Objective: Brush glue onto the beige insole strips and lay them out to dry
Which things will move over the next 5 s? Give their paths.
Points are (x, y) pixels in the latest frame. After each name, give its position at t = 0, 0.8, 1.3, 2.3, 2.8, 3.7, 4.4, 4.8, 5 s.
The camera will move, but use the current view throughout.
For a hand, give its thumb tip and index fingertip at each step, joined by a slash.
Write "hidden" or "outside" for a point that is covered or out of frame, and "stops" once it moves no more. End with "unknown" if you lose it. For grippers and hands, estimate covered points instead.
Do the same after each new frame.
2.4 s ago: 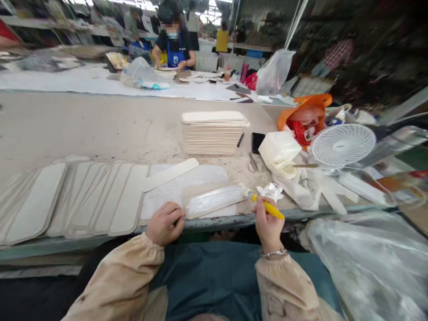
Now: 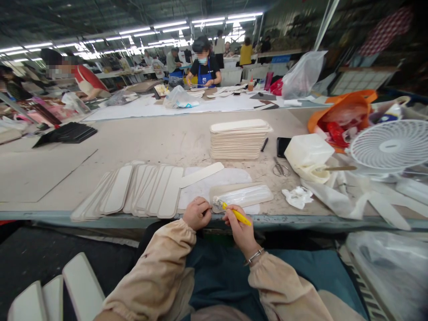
yellow-handled glue brush: (233, 213) (235, 213) (235, 216) (229, 223) stops
right hand: (228, 212)/(226, 210) (231, 212)/(229, 209) (230, 217)/(228, 212) (227, 225)/(223, 221) stops

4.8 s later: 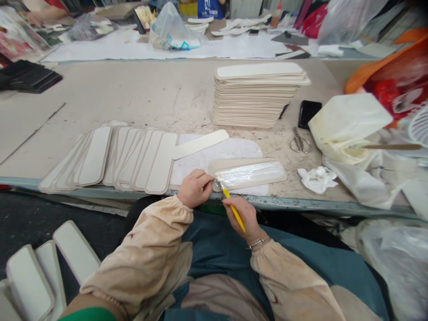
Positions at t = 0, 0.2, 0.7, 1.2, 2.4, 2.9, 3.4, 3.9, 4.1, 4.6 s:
yellow-handled glue brush: (231, 206) (232, 207) (231, 206) (230, 205) (229, 206) (228, 206) (248, 200) (243, 196) (246, 194) (301, 190)
left hand: (210, 181)/(214, 181) (210, 181)/(214, 181) (211, 180)/(214, 181) (212, 180)/(214, 180) (214, 179)/(216, 180) (212, 178)/(215, 177) (209, 177)/(214, 175) (212, 181)/(215, 166) (213, 185)/(217, 161) (212, 183)/(216, 160)
right hand: (227, 207)/(222, 204) (227, 208)/(223, 204) (227, 210)/(222, 206) (227, 209)/(221, 205) (228, 213)/(220, 206) (226, 212)/(219, 206) (244, 201)/(242, 197) (238, 196)/(235, 192) (241, 194)/(239, 190) (295, 183)/(293, 183)

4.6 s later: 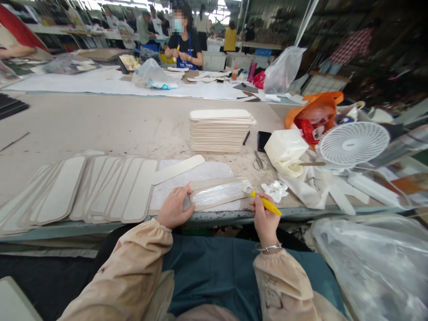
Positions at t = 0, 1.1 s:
yellow-handled glue brush: (263, 202) (276, 200)
right hand: (257, 197)/(257, 196) (272, 194)/(270, 194)

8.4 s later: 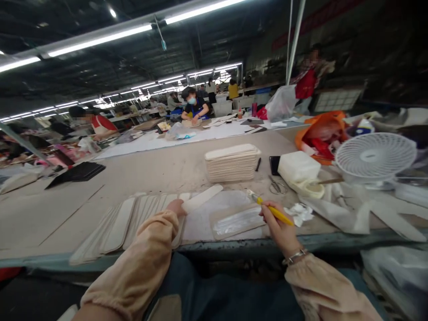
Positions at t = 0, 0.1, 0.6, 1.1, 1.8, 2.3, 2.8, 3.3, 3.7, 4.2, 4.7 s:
yellow-handled glue brush: (270, 208) (274, 209) (284, 207) (300, 214) (275, 202) (271, 204) (272, 205) (273, 204) (256, 214) (265, 215) (275, 209)
narrow cream insole strip: hidden (204, 196) (222, 187) (251, 224) (241, 218) (241, 220) (241, 220) (240, 220) (237, 222) (237, 222) (239, 218)
right hand: (264, 208)/(263, 205) (266, 208)/(265, 205) (276, 209)/(273, 203) (288, 213)/(296, 211) (264, 204)/(269, 201) (261, 206)/(265, 203) (260, 207)/(265, 203) (262, 207)/(266, 203) (250, 221)/(249, 214) (259, 221)/(259, 215) (267, 215)/(269, 208)

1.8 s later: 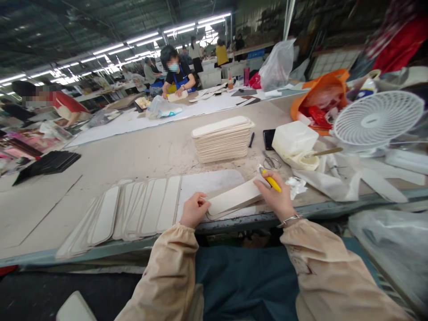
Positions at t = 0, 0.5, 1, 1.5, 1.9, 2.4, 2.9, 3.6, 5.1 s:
yellow-handled glue brush: (270, 178) (265, 180) (266, 182) (267, 180) (250, 192) (258, 192) (269, 185) (279, 184) (281, 185)
wide beige insole strip: (235, 204) (235, 204) (235, 204) (235, 201) (230, 203) (230, 202) (232, 199) (230, 194) (233, 195)
left hand: (208, 203)/(207, 199) (206, 205)/(205, 197) (207, 209)/(204, 200) (207, 209)/(206, 203) (207, 208)/(206, 204) (207, 208)/(205, 205) (208, 201)/(204, 198) (200, 194)/(200, 190) (209, 199)/(209, 191)
right hand: (257, 181)/(263, 177) (254, 184)/(259, 180) (254, 184)/(258, 180) (255, 184)/(260, 179) (244, 200)/(242, 193) (252, 198)/(252, 192) (260, 192)/(263, 184) (263, 186)/(275, 183) (265, 184)/(277, 182)

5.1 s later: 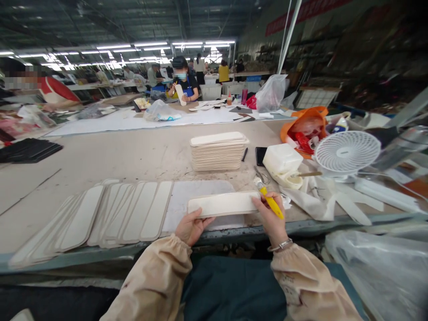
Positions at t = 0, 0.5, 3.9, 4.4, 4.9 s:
yellow-handled glue brush: (270, 201) (265, 200) hidden (237, 206) (271, 201)
wide beige insole strip: (224, 206) (221, 203) (84, 212) (82, 213) hidden
narrow cream insole strip: (224, 204) (221, 200) (84, 211) (81, 211) hidden
left hand: (201, 208)/(201, 200) (198, 207)/(194, 197) (77, 183)/(77, 183) (206, 245)/(216, 244) (211, 228)/(207, 230)

